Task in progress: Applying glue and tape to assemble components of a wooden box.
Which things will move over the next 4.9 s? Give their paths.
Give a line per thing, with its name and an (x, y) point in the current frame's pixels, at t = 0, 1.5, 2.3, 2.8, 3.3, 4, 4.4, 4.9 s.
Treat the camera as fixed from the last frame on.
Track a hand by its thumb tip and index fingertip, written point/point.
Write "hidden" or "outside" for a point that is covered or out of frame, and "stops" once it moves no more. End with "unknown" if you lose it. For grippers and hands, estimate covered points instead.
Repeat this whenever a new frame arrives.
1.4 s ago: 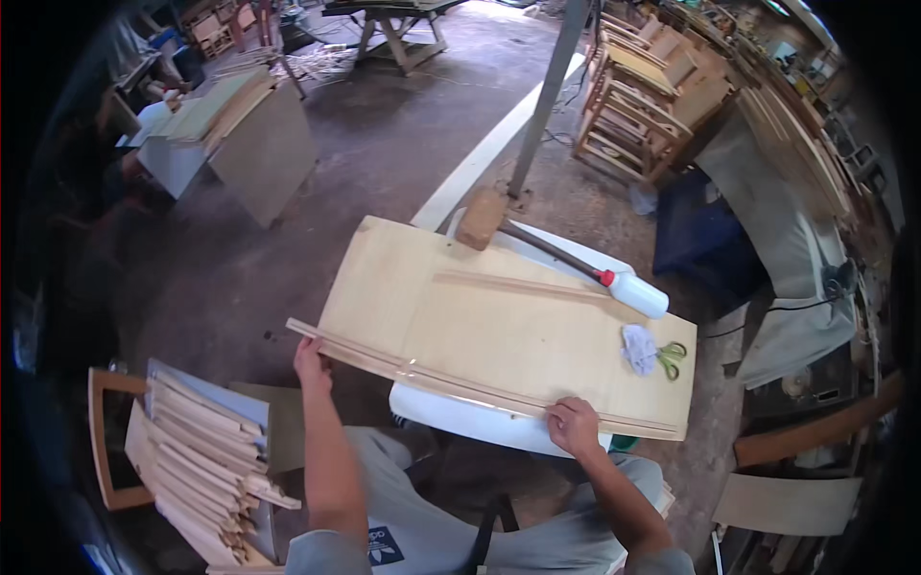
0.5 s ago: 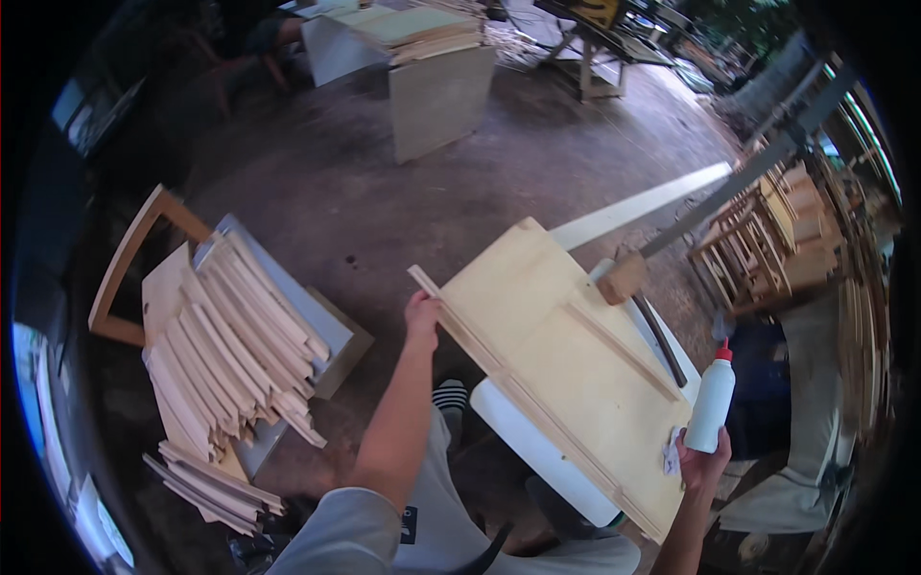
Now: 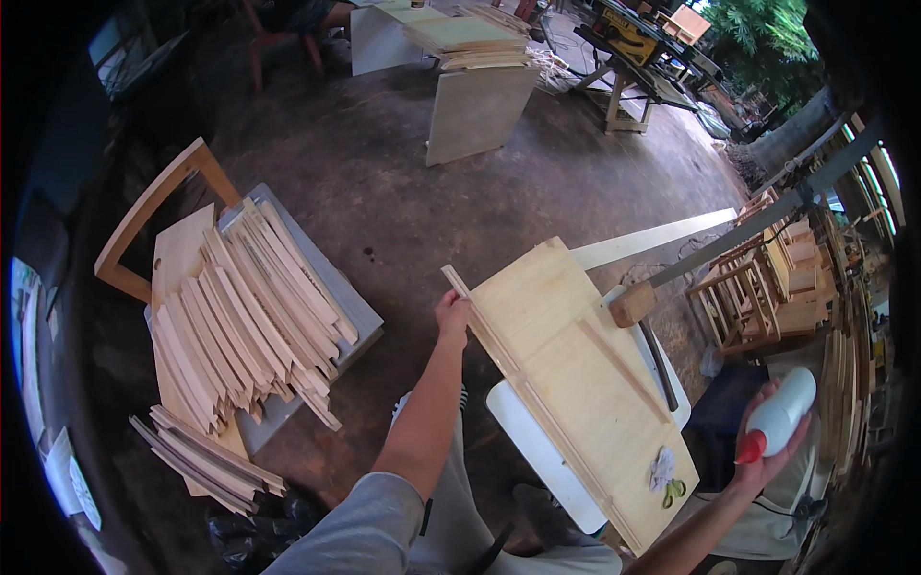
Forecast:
white glue bottle with red cap: (779, 413) (507, 259) (500, 258) (505, 272) (511, 284) (521, 310) (533, 324) (551, 350)
long grooved wooden strip: (525, 385) (494, 330) (492, 335) (492, 336) (489, 331) (498, 343) (508, 357) (519, 376)
right hand: (809, 423)/(792, 380) (486, 260)/(516, 248) (480, 261)/(508, 246) (486, 272)/(512, 260) (497, 281)/(518, 275) (512, 304)/(531, 300) (524, 319)/(543, 316) (543, 346)/(562, 343)

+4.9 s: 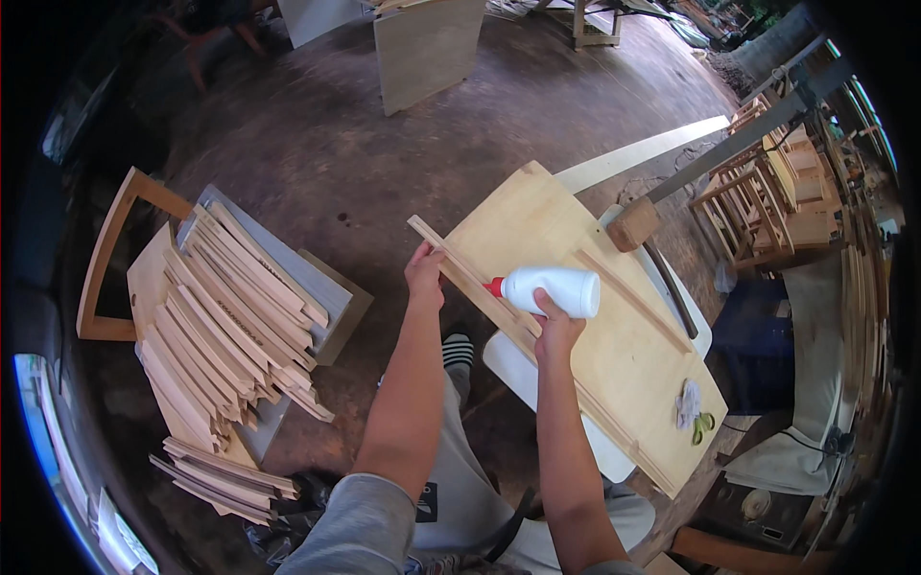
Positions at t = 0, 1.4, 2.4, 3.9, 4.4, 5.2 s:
white glue bottle with red cap: (548, 290) (585, 336) (587, 346) (636, 411) (640, 411) (660, 437)
long grooved wooden strip: (520, 322) (529, 341) (530, 346) (548, 368) (585, 394) (585, 398)
left hand: (441, 248)/(435, 236) (435, 246)/(429, 235) (436, 247)/(430, 236) (429, 234)/(416, 219) (572, 383)/(574, 370) (563, 375)/(559, 368)
right hand: (537, 288)/(560, 280) (575, 340)/(594, 326) (576, 349)/(595, 335) (626, 414)/(642, 405) (629, 413)/(641, 405) (650, 439)/(659, 430)

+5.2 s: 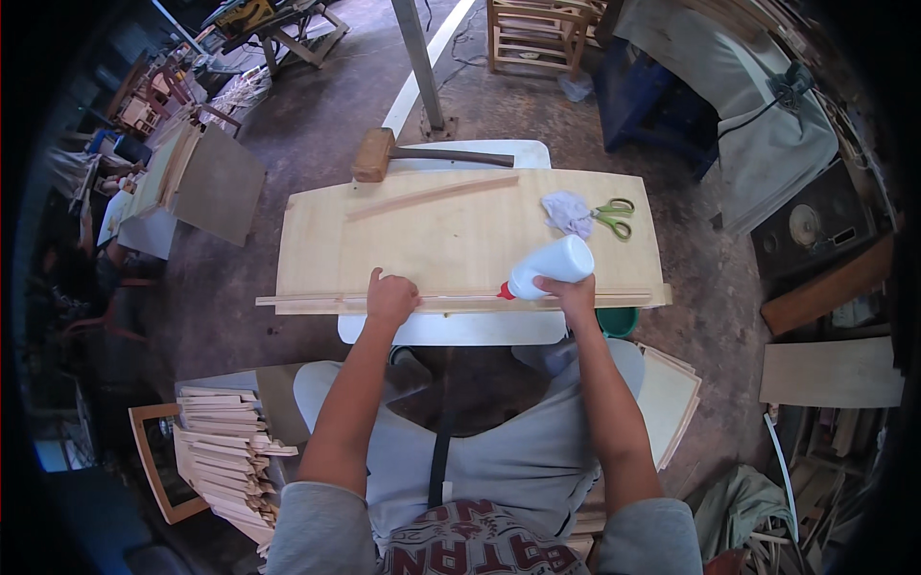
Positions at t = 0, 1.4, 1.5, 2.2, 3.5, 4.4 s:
white glue bottle with red cap: (550, 269) (594, 271) (596, 271) (637, 271) (697, 280) (641, 237)
long grooved wooden strip: (460, 299) (472, 299) (473, 299) (480, 299) (484, 299) (414, 303)
right hand: (534, 280)/(547, 263) (582, 286)/(593, 264) (582, 285)/(594, 263) (625, 281)/(637, 264) (692, 287)/(700, 272) (654, 237)/(631, 230)

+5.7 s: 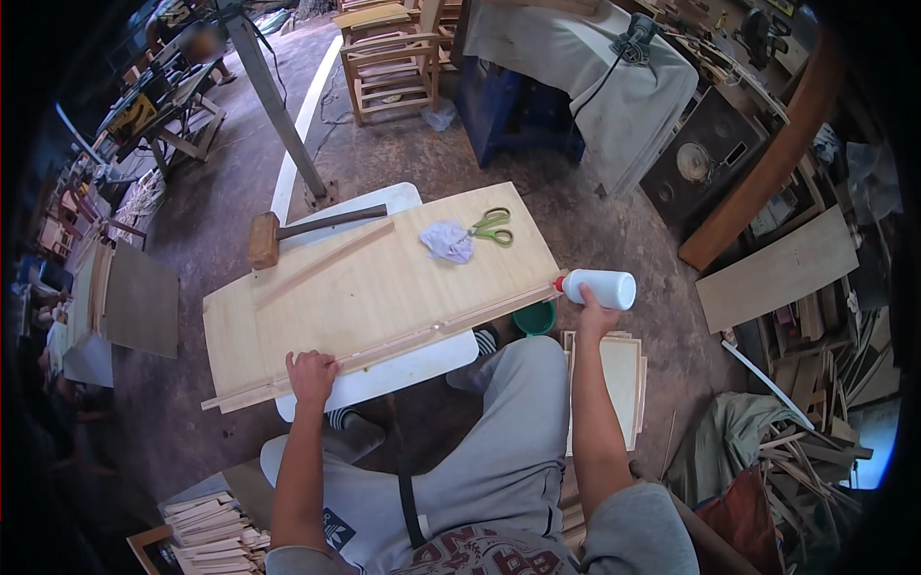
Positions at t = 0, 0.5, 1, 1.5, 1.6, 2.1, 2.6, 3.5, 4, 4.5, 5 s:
white glue bottle with red cap: (599, 289) (599, 294) (602, 292) (508, 246) (564, 259) (598, 290) (606, 294) (403, 227) (382, 235) (357, 257) (357, 257)
long grooved wooden strip: (397, 344) (397, 344) (390, 344) (373, 354) (370, 353) (383, 348) (382, 349) (339, 368) (303, 376) (327, 361) (336, 355)
left hand: (338, 365)/(332, 362) (339, 365)/(333, 363) (337, 365)/(333, 363) (343, 367)/(337, 365) (340, 367)/(336, 364) (340, 365)/(335, 364) (339, 366)/(334, 365) (345, 363)/(341, 361) (350, 362)/(346, 364) (358, 351)/(362, 357) (367, 357)/(364, 351)
right hand: (581, 285)/(605, 283) (587, 289)/(607, 289) (606, 283)/(601, 283) (509, 238)/(510, 240) (553, 253)/(573, 250) (586, 286)/(607, 284) (596, 289)/(612, 289) (423, 219)/(395, 232) (401, 249)/(371, 264) (220, 448)/(203, 457) (239, 466)/(215, 478)

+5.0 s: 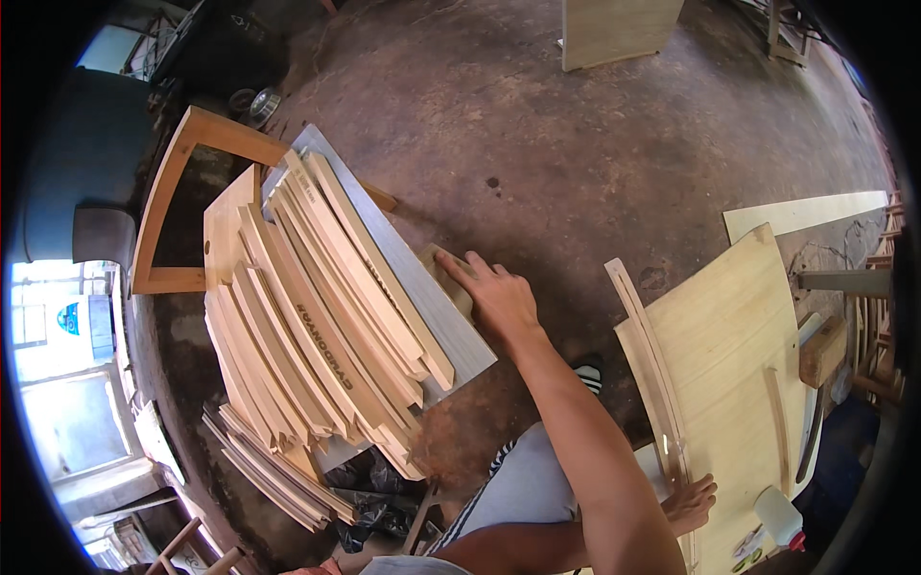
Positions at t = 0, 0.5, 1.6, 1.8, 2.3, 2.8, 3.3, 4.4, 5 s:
long grooved wooden strip: (679, 438) (672, 435) (678, 440) (677, 449) (682, 453) (682, 461) (681, 456) (683, 472) (672, 464)
left hand: (680, 506)/(687, 500) (686, 511)/(692, 505) (688, 489)/(685, 487) (690, 481)/(694, 477) (692, 491)/(693, 480) (692, 487)/(687, 486) stops
right hand: (486, 296)/(442, 255) (472, 287)/(464, 279) unknown

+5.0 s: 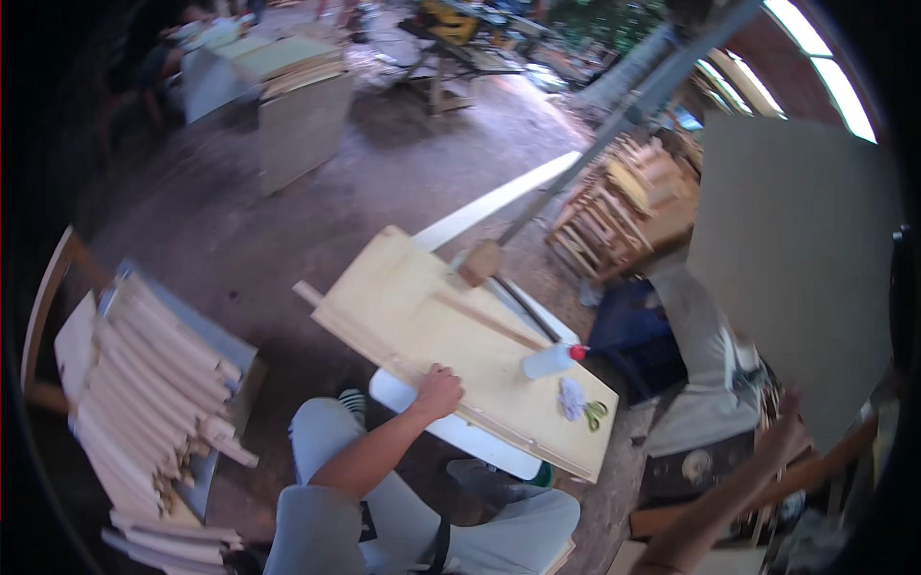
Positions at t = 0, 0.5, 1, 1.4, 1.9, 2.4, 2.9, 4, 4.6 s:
long grooved wooden strip: (429, 391) (421, 380) (415, 376) (410, 376) (420, 381) stops
thin rectangular plywood panel: (799, 259) (561, 195) (446, 240) (441, 244) (429, 247) (419, 246) (382, 249) (357, 254) (348, 257)
right hand: (794, 391)/(797, 385) (650, 281)/(655, 264) (489, 312)/(521, 281) (476, 323)/(503, 297) (467, 320)/(492, 292) (461, 313)/(483, 291) (431, 309)/(447, 283) (427, 246)/(422, 202) (412, 257)/(416, 239)

